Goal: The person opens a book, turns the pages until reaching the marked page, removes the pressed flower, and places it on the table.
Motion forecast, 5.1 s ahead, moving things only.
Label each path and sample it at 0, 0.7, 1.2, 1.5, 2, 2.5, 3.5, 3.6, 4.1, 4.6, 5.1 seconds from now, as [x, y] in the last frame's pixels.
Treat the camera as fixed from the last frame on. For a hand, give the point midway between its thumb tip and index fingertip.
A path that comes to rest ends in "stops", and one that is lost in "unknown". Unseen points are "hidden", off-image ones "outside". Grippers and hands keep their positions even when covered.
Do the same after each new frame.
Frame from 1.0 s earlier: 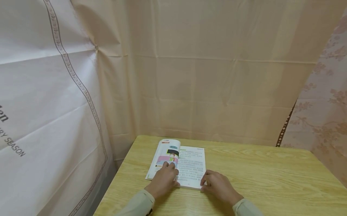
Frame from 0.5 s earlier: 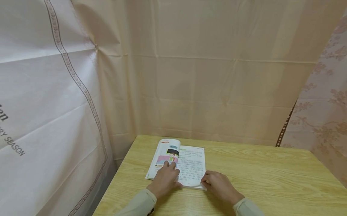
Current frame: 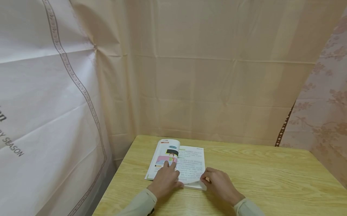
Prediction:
left hand: [180, 182] [175, 166] [174, 165] [173, 173] [175, 176] [181, 182] [174, 165] [173, 163] [176, 171] stops
right hand: [202, 180] [199, 186] [199, 186] [199, 187] [200, 186] [202, 182] [201, 185] stops

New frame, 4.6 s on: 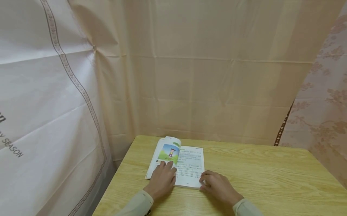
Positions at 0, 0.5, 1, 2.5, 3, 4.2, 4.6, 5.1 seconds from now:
left hand: [174, 174] [174, 174] [179, 183] [176, 165] [173, 174] [179, 177] [176, 171] [176, 164]
right hand: [201, 185] [201, 186] [203, 185] [201, 186] [201, 186] [201, 173] [199, 177] [199, 187]

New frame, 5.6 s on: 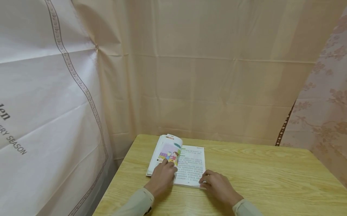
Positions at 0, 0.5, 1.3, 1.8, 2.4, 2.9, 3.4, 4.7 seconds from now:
left hand: [175, 172] [176, 174] [181, 179] [177, 167] [176, 161] [173, 173] [180, 180] [174, 166]
right hand: [201, 185] [203, 184] [201, 175] [201, 174] [201, 184] [202, 183] [202, 179] [202, 185]

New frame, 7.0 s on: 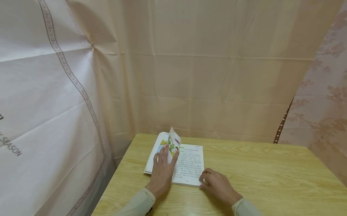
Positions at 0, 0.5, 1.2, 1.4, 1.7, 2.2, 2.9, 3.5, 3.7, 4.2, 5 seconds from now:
left hand: [173, 158] [172, 169] [179, 179] [179, 174] [176, 168] [173, 158] [175, 172] [179, 179] [179, 178] [176, 171] [171, 169]
right hand: [200, 184] [201, 184] [201, 177] [201, 171] [200, 175] [199, 183] [200, 184] [202, 182] [202, 180] [203, 173] [201, 184]

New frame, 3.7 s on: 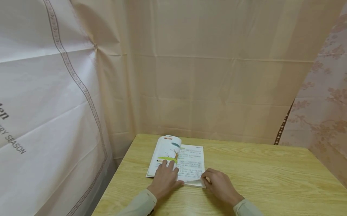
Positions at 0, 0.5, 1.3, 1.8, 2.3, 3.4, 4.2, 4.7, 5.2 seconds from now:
left hand: [180, 178] [176, 171] [172, 169] [179, 176] [179, 181] [175, 161] [176, 169] [180, 177] [180, 179]

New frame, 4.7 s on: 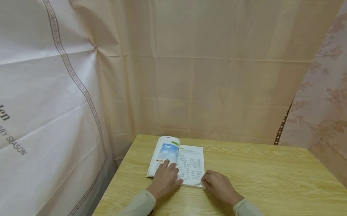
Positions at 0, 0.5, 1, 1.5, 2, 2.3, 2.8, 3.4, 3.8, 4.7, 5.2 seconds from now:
left hand: [179, 177] [180, 179] [177, 170] [174, 165] [174, 173] [181, 180] [181, 178] [177, 168] [176, 160] [182, 181] [181, 177]
right hand: [202, 183] [202, 181] [202, 175] [200, 184] [202, 185] [203, 182] [203, 179] [201, 181] [201, 184] [202, 182] [202, 176]

